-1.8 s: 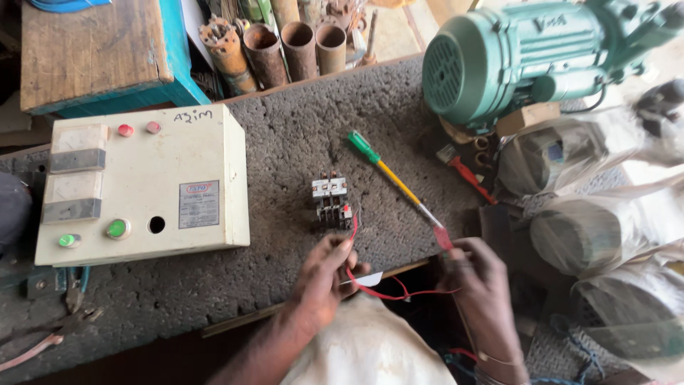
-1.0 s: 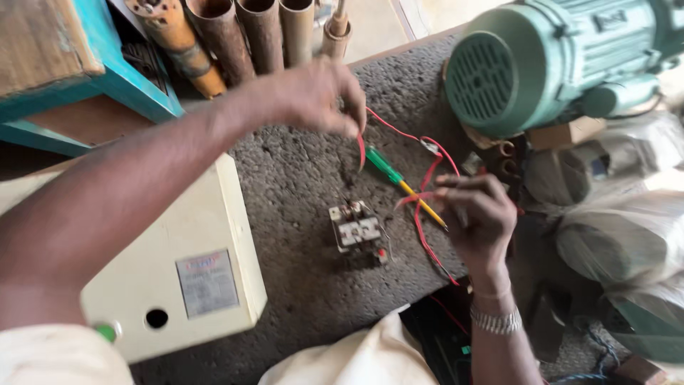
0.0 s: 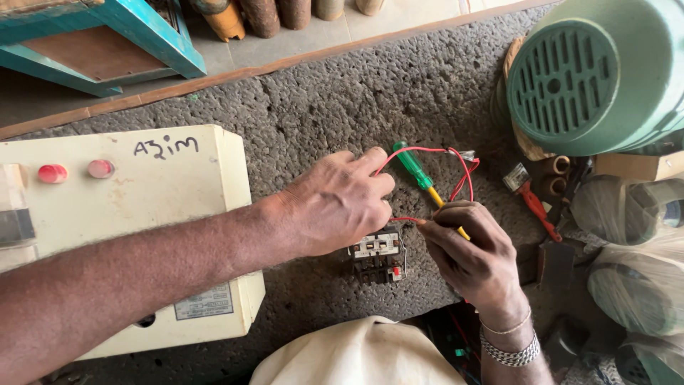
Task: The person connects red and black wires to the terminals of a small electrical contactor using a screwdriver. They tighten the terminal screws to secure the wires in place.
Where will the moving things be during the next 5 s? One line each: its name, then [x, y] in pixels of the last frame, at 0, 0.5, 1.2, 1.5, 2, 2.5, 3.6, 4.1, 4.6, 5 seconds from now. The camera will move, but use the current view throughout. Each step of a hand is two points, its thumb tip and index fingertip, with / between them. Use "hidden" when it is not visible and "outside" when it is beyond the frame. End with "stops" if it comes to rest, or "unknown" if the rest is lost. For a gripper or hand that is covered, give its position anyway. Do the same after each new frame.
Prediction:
red test lead wires with small lamp: [457, 155] [455, 160] [454, 157] [451, 150] [440, 143] [443, 143] [443, 144] [440, 144] stops
left hand: [369, 213]/[351, 214] [369, 218]/[352, 218] [372, 204]/[346, 207] [369, 196]/[346, 201] [362, 199]/[348, 201] stops
right hand: [422, 235]/[420, 221] [411, 244]/[408, 229] [411, 242]/[408, 225] [414, 229]/[409, 210] [410, 229]/[399, 210] [410, 229]/[400, 211] [416, 227]/[405, 208] [413, 230]/[401, 213] stops

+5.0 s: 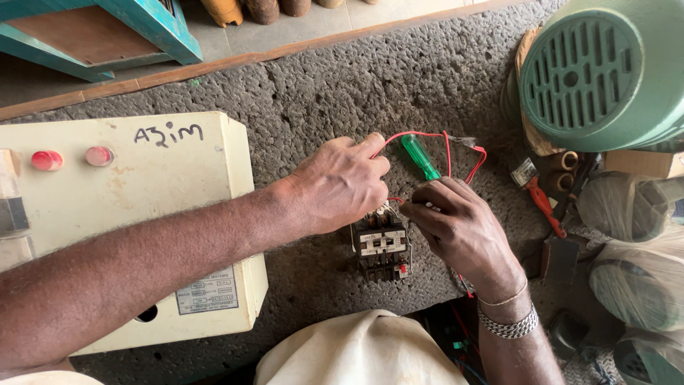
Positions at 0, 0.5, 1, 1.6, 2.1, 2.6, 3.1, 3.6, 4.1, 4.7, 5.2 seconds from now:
right hand: [416, 224]/[401, 206] [426, 222]/[404, 199] [422, 214]/[407, 193] [420, 219]/[404, 198] [419, 217]/[404, 199] [418, 215]/[403, 199] [416, 219]/[404, 203] [422, 219]/[405, 202] [421, 214]/[412, 195] [430, 215]/[420, 196] [416, 224]/[407, 204]

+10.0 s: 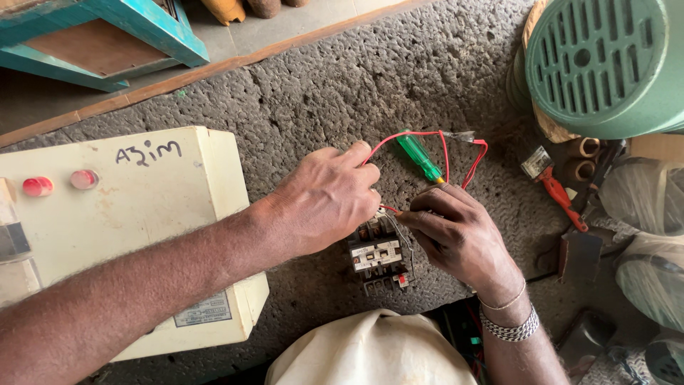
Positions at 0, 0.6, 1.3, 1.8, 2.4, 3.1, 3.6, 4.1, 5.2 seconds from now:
right hand: [411, 233]/[400, 218] [410, 232]/[400, 217] [417, 232]/[404, 214] [418, 230]/[405, 210] [418, 228]/[404, 208] [428, 194]/[421, 185] [411, 221]/[400, 208] [410, 226]/[395, 210] [427, 215]/[404, 192]

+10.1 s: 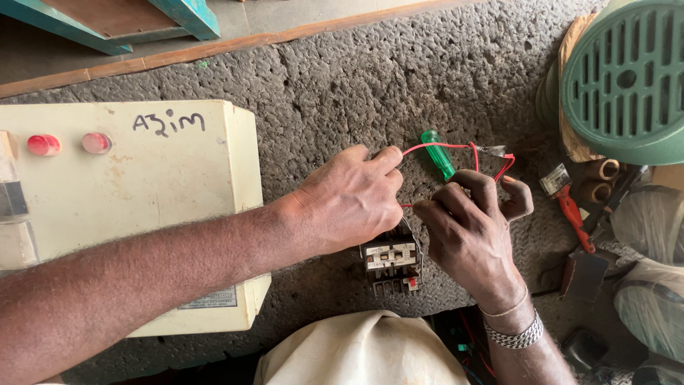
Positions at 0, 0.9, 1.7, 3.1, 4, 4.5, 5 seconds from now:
red test lead wires with small lamp: [473, 147] [478, 146] [474, 147] [484, 150] [483, 208] stops
right hand: [436, 228]/[415, 206] [434, 224]/[416, 202] [434, 225]/[416, 207] [443, 211]/[439, 203] [446, 304]/[437, 296] [442, 305]/[435, 297] [441, 307]/[433, 298]

